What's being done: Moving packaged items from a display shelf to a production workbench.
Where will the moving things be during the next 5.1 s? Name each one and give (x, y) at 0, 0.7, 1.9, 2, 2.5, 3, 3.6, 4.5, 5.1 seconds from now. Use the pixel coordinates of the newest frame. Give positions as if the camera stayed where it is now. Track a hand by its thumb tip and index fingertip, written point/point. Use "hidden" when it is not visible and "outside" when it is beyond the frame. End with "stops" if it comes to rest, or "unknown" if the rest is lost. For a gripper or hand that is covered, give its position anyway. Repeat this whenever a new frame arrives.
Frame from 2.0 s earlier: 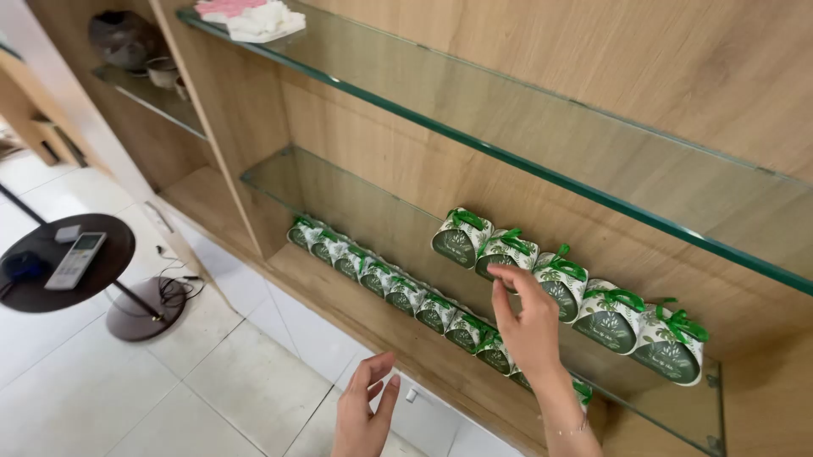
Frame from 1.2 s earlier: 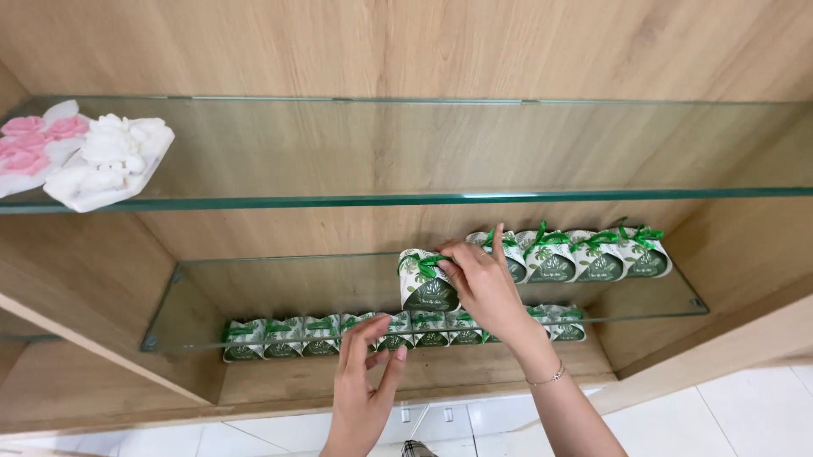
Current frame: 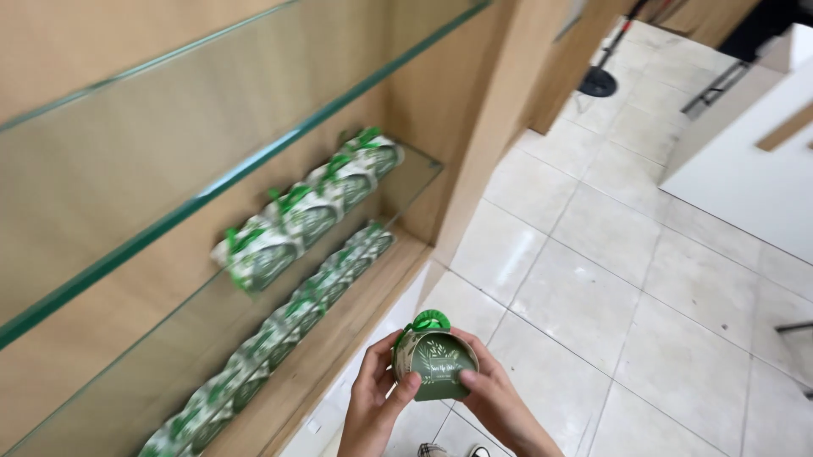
green and white gift box with ribbon: (434, 359) (604, 333) (678, 112) (680, 99) (662, 35) outside outside outside outside
left hand: (413, 372)/(401, 334) (580, 334)/(558, 317) (668, 103)/(654, 107) (667, 94)/(654, 94) (649, 32)/(641, 41) outside outside outside outside
right hand: (466, 367)/(444, 333) (645, 336)/(608, 318) (686, 121)/(683, 115) (688, 107)/(686, 101) (671, 36)/(670, 35) outside outside outside outside

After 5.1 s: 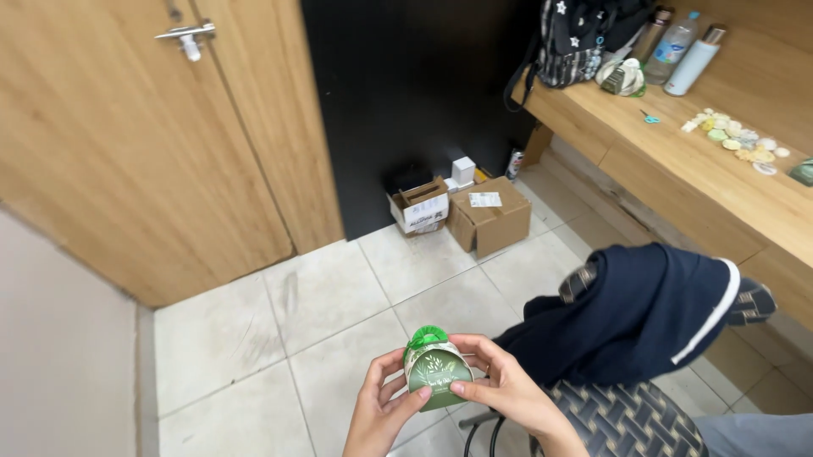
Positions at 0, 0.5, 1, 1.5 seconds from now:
green and white gift box with ribbon: (436, 371) (442, 227) (517, 174) (637, 169)
left hand: (427, 391)/(406, 353) (430, 231)/(428, 216) (504, 173)/(508, 164) (616, 176)/(625, 169)
right hand: (453, 390)/(444, 342) (464, 224)/(461, 218) (540, 165)/(534, 169) (660, 154)/(656, 158)

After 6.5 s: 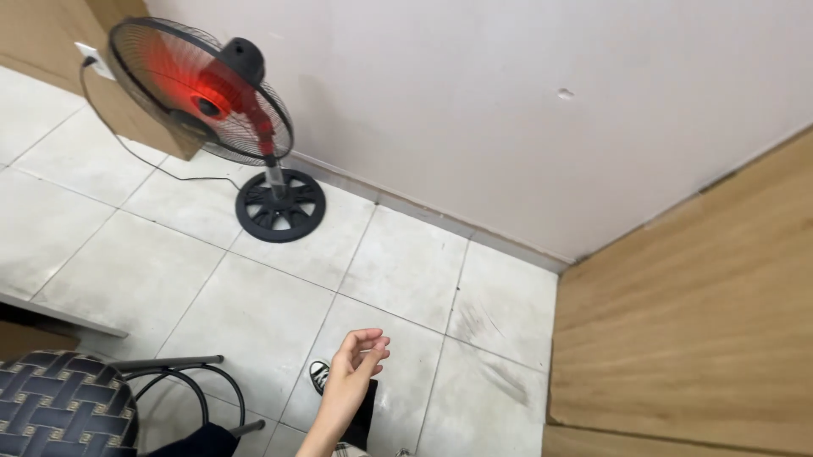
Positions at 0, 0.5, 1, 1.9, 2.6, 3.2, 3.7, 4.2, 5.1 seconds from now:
left hand: (380, 345)/(381, 335) (175, 228)/(189, 222) (42, 191)/(63, 189) outside outside outside outside outside outside

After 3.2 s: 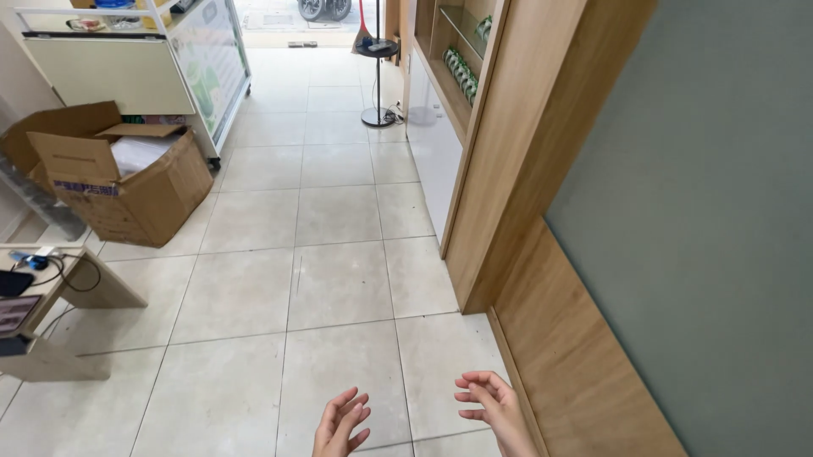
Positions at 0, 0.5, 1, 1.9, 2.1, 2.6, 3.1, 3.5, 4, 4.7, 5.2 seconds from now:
green and white gift box with long ribbon: hidden (485, 8) (485, 8) (485, 8) (485, 8) (397, 59) (404, 54) (359, 44) (278, 36) (180, 60) (66, 152)
left hand: (356, 405)/(354, 392) (368, 301)/(367, 293) (360, 244)/(362, 240) (321, 170)/(328, 172) (323, 148)/(330, 152) (357, 98)/(367, 98) (378, 86)/(397, 83) (351, 91)/(394, 83) (274, 81)/(317, 111) (190, 129)/(235, 171) (139, 233)/(161, 292)
right hand: (473, 383)/(464, 380) (468, 308)/(460, 308) (437, 240)/(430, 242) (410, 148)/(412, 145) (413, 116)/(419, 113) (412, 83)/(422, 72) (420, 82)/(429, 71) (381, 80)/(395, 69) (289, 94)/(301, 102) (136, 114)/(172, 165) (49, 235)/(66, 292)

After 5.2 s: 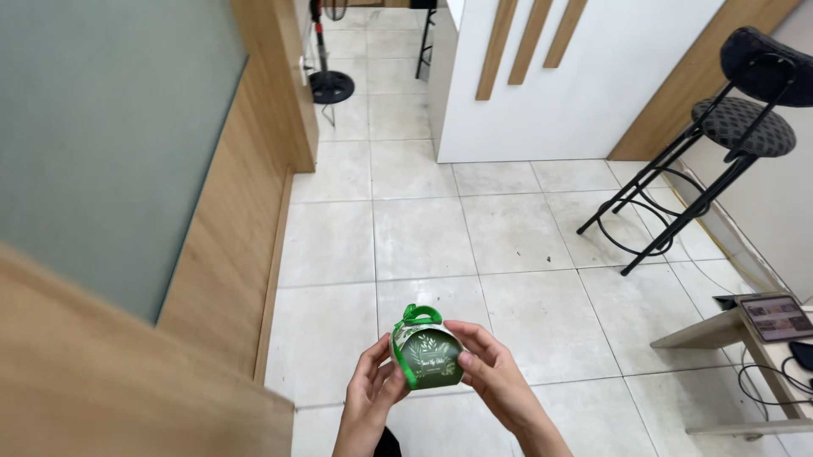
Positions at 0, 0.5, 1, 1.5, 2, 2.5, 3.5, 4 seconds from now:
green and white gift box with long ribbon: (427, 352) (436, 221) (434, 105) (434, 24) outside outside outside outside
left hand: (400, 365)/(392, 337) (415, 233)/(412, 232) (415, 122)/(419, 128) (418, 36)/(420, 50) outside outside outside outside
right hand: (459, 353)/(446, 326) (461, 228)/(455, 226) (455, 118)/(454, 121) (452, 39)/(451, 44) outside outside outside outside

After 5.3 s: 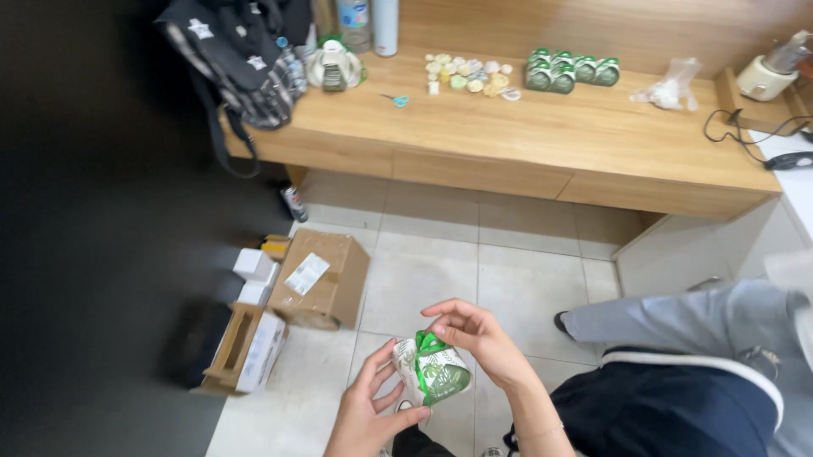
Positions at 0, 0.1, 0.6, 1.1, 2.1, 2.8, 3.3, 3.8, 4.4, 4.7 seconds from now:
green and white gift box with long ribbon: (432, 368) (444, 336) (522, 226) (560, 139) (631, 46) (607, 55) (599, 42) (599, 42) hidden hidden
left hand: (427, 415)/(397, 344) (436, 376)/(413, 315) (503, 251)/(496, 216) (545, 159)/(547, 131) (587, 105)/(577, 101) (594, 104)/(584, 103) (582, 89)/(569, 87) (477, 102)/(453, 99) (402, 273)/(374, 293) (382, 365)/(359, 399)
right hand: (436, 329)/(425, 316) (451, 298)/(440, 285) (539, 194)/(528, 192) (584, 128)/(587, 125) (639, 46)/(639, 44) (613, 53)/(612, 51) (607, 40)/(604, 30) (487, 66)/(478, 60) (359, 203)/(349, 205) (308, 294)/(298, 302)

